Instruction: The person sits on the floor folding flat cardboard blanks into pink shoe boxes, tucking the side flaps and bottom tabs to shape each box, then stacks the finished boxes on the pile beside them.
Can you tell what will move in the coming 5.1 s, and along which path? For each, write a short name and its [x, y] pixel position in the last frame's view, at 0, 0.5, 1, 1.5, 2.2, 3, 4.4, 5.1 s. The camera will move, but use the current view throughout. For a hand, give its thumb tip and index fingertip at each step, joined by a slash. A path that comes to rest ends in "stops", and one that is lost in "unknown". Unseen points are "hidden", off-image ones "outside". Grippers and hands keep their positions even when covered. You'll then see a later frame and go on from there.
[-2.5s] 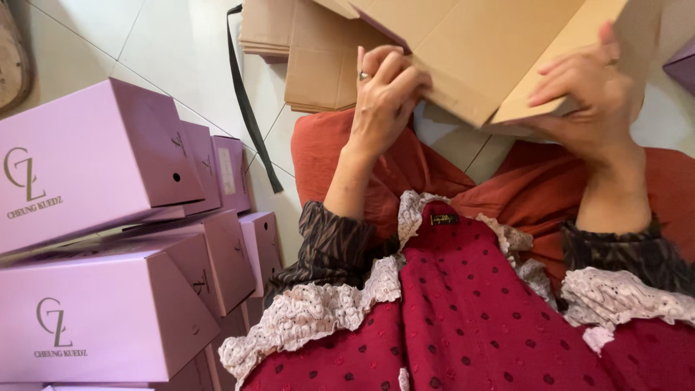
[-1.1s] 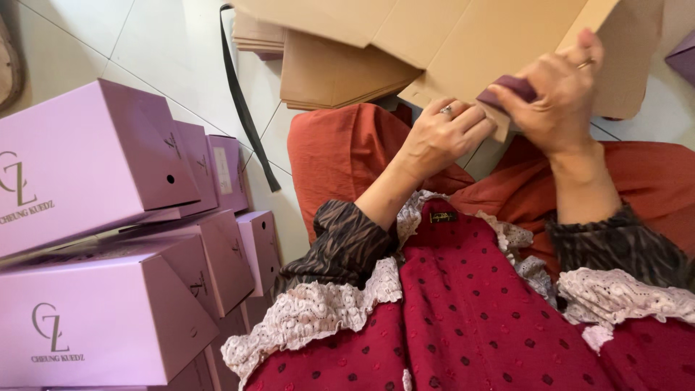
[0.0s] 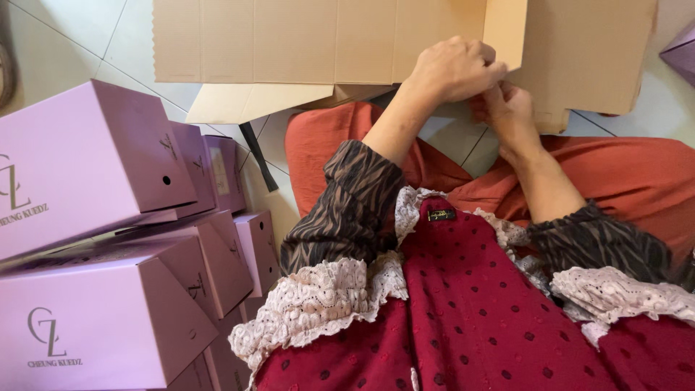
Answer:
pink cardboard shoe box blank: [380, 38] [374, 39] [373, 40] [374, 42] [371, 41] [368, 43] [355, 61] [359, 58]
left hand: [504, 66]/[490, 65] [485, 53]/[479, 52] [479, 51]/[477, 51] [473, 52]/[479, 46] [480, 62]/[475, 63] [471, 71]/[471, 70] [429, 112]/[431, 110] [420, 114]/[424, 108]
right hand: [490, 76]/[476, 92] [486, 86]/[481, 89] [486, 87]/[483, 88] [482, 94]/[482, 95] [480, 95]/[477, 96] [470, 99]/[469, 96] [452, 109]/[452, 108] [439, 113]/[442, 109]

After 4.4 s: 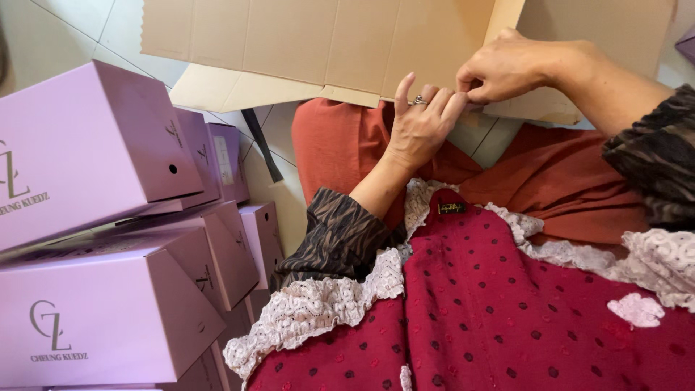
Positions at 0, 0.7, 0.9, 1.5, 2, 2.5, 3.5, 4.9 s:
pink cardboard shoe box blank: [375, 46] [379, 43] [379, 43] [371, 40] [373, 38] [409, 17] [431, 5] [514, 18]
left hand: [453, 100]/[456, 99] [444, 102]/[448, 97] [440, 101]/[445, 100] [441, 93]/[439, 98] [439, 92]/[438, 98] [390, 70]/[383, 65] [390, 43]/[373, 27] [427, 61]/[426, 26]
right hand: [475, 98]/[474, 97] [461, 102]/[464, 98] [463, 97]/[464, 94] [462, 108]/[465, 98] [452, 110]/[456, 98] [502, 70]/[515, 69] [480, 111]/[489, 100] [482, 77]/[483, 68]

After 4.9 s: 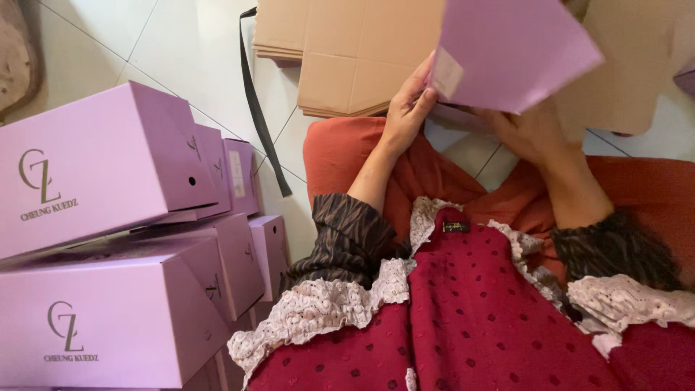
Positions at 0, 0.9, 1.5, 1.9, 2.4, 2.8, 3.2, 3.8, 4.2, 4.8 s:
pink cardboard shoe box blank: [510, 54] [488, 70] [494, 53] [492, 58] [467, 54] [489, 48] [484, 49] [465, 51] [506, 54] [540, 60]
left hand: [431, 89]/[430, 58] [424, 96]/[411, 93] [457, 89]/[427, 29] [436, 67]/[432, 27] [474, 121]/[483, 103] [479, 85]/[474, 88] [499, 76]/[497, 74] [507, 92]/[505, 76] [527, 70]/[525, 66] [537, 67]/[539, 61]
right hand: [481, 106]/[483, 97] [461, 100]/[465, 86] [466, 107]/[463, 103] [466, 123]/[468, 109] [499, 106]/[499, 104] [493, 105]/[500, 102] [490, 104]/[486, 112] [521, 93]/[516, 112] [516, 104]/[517, 120] [525, 99]/[516, 113]

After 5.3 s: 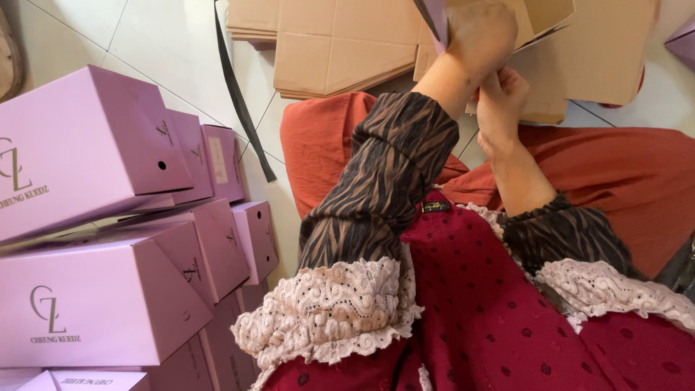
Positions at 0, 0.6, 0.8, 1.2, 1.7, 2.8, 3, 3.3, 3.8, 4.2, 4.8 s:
pink cardboard shoe box blank: [500, 20] [488, 19] [471, 21] [450, 19] [447, 25] [499, 30] [501, 33] [503, 29] [506, 34] [498, 22] [480, 27]
left hand: [502, 28]/[503, 22] [500, 24]/[497, 22] [490, 38]/[491, 30] [488, 24]/[487, 21] [466, 70]/[464, 57] [431, 74]/[436, 69] [432, 74]/[437, 68] [433, 69]/[439, 63] [432, 71]/[440, 61] [430, 74]/[436, 63] [360, 47]/[367, 42]
right hand: [484, 64]/[475, 79] [476, 65]/[471, 80] [471, 66]/[469, 80] [465, 65]/[468, 77] [503, 56]/[504, 57] [444, 63]/[444, 67] [444, 60]/[442, 57] [447, 54]/[442, 56] [453, 76]/[449, 75] [435, 89]/[443, 72] [588, 6]/outside

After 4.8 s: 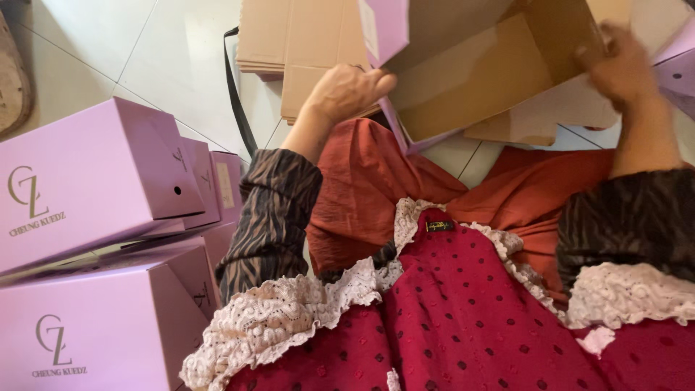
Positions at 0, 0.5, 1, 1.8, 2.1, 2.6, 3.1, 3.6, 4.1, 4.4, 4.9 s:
pink cardboard shoe box blank: [483, 63] [455, 47] [472, 50] [450, 49] [442, 45] [442, 48] [451, 48] [454, 51] [446, 47] [444, 46] [440, 41]
left hand: [373, 81]/[379, 76] [469, 96]/[492, 60] [422, 91]/[436, 84] [456, 89]/[462, 75] [446, 86]/[460, 71] [457, 99]/[474, 80] [465, 104]/[494, 81] [484, 97]/[494, 88] [482, 95]/[484, 91] [484, 92]/[476, 83] [475, 63]/[468, 61]
right hand: [579, 45]/[589, 37] [556, 60]/[555, 58] [576, 51]/[596, 44] [503, 119]/[493, 98] [485, 103]/[499, 81] [501, 91]/[528, 75] [520, 71]/[542, 68] [529, 69]/[528, 70] [512, 81]/[509, 72] [507, 74]/[496, 65] [487, 88]/[483, 67]

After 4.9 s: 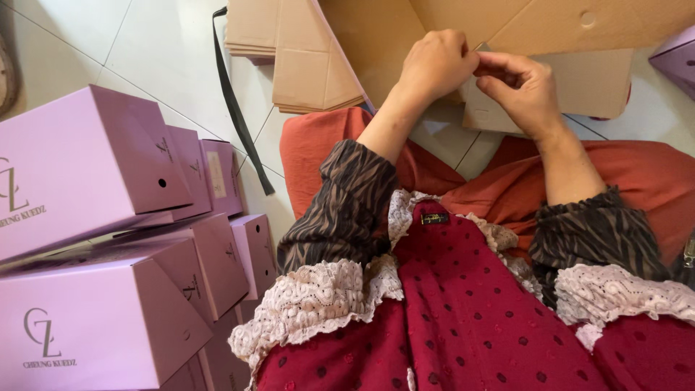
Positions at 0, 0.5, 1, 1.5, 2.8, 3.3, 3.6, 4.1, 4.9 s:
pink cardboard shoe box blank: [434, 27] [439, 29] [437, 36] [430, 44] [425, 52] [429, 57] [426, 54] [421, 50] [421, 49]
left hand: [471, 52]/[464, 50] [454, 59]/[450, 57] [443, 70]/[438, 70] [439, 79]/[434, 79] [441, 79]/[434, 81] [441, 85]/[436, 83] [439, 82]/[439, 78] [439, 81]/[434, 86] [443, 80]/[441, 74]
right hand: [482, 79]/[479, 57] [447, 87]/[447, 95] [452, 87]/[446, 93] [456, 96]/[450, 97] [450, 102]/[450, 99] [447, 104]/[444, 98] [448, 100]/[446, 99] [448, 100]/[449, 95] [446, 93]/[445, 99]

